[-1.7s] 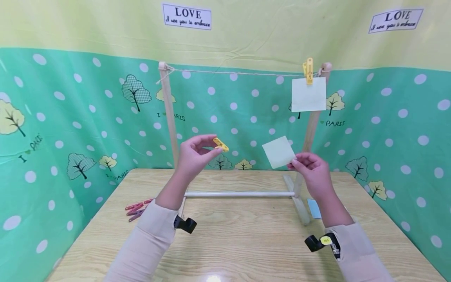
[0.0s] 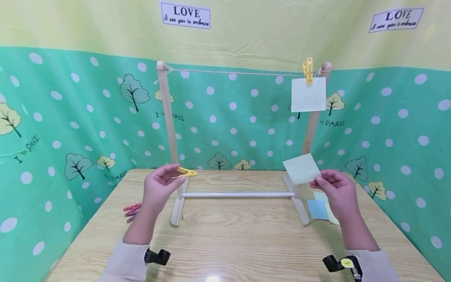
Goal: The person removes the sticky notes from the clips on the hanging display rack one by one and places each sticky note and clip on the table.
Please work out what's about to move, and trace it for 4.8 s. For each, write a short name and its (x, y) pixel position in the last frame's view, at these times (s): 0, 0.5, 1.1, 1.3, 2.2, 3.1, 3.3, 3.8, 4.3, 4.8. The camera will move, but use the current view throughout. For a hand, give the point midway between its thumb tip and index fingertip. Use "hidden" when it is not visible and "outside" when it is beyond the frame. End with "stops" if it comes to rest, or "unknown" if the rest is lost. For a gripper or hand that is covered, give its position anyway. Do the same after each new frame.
yellow clothespin: (187, 172) (174, 181) (161, 190) (160, 191) (160, 200) (166, 207) stops
pale green sticky note: (302, 169) (311, 175) (324, 182) (327, 184) (348, 188) (364, 201) (363, 204) (357, 210) stops
left hand: (178, 173) (164, 182) (154, 190) (152, 194) (151, 204) (156, 210) (157, 210) (155, 208) (155, 205) (160, 196)
right hand: (316, 177) (325, 182) (337, 189) (341, 191) (361, 197) (377, 209) (376, 211) (374, 216) (375, 213) (368, 201)

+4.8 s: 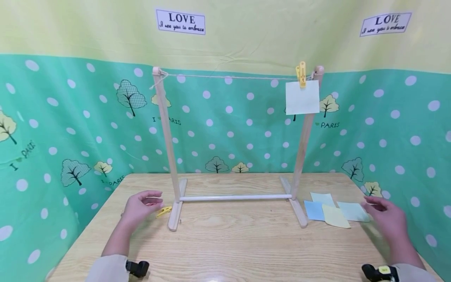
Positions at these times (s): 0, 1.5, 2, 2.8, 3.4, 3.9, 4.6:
left hand: (158, 200) (199, 177) (212, 163) (236, 137) (257, 117) (275, 98) (293, 79)
right hand: (364, 201) (327, 171) (319, 158) (315, 137) (319, 117) (316, 112) (315, 107)

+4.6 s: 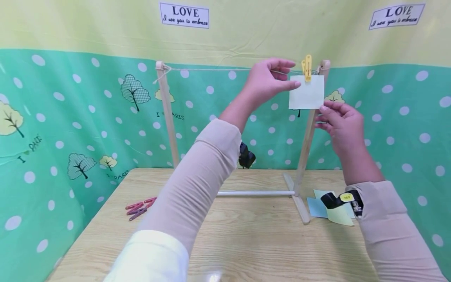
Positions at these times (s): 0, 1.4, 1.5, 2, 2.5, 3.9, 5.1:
yellow clothespin: (307, 68) (308, 71) (309, 71) (309, 69) (307, 72) (286, 75) (266, 102)
pale green sticky note: (307, 92) (306, 95) (306, 95) (305, 95) (304, 96) (298, 110) (307, 122)
left hand: (298, 74) (306, 63) (307, 63) (311, 65) (311, 73) (281, 70) (261, 99)
right hand: (320, 103) (314, 103) (315, 103) (314, 104) (313, 103) (310, 118) (320, 131)

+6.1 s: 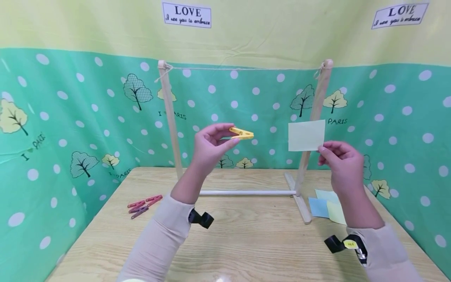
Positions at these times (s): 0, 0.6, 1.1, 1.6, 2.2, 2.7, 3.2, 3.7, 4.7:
yellow clothespin: (242, 134) (227, 146) (212, 156) (199, 166) (186, 174) (174, 181) (160, 188) (153, 196) (155, 214)
pale green sticky note: (307, 136) (306, 145) (309, 150) (310, 159) (313, 169) (316, 178) (323, 179) (329, 184) (327, 212)
left hand: (234, 133) (219, 147) (203, 157) (190, 168) (177, 177) (165, 184) (151, 192) (144, 199) (145, 218)
right hand: (320, 146) (319, 154) (321, 159) (322, 169) (326, 179) (329, 185) (334, 191) (339, 198) (343, 225)

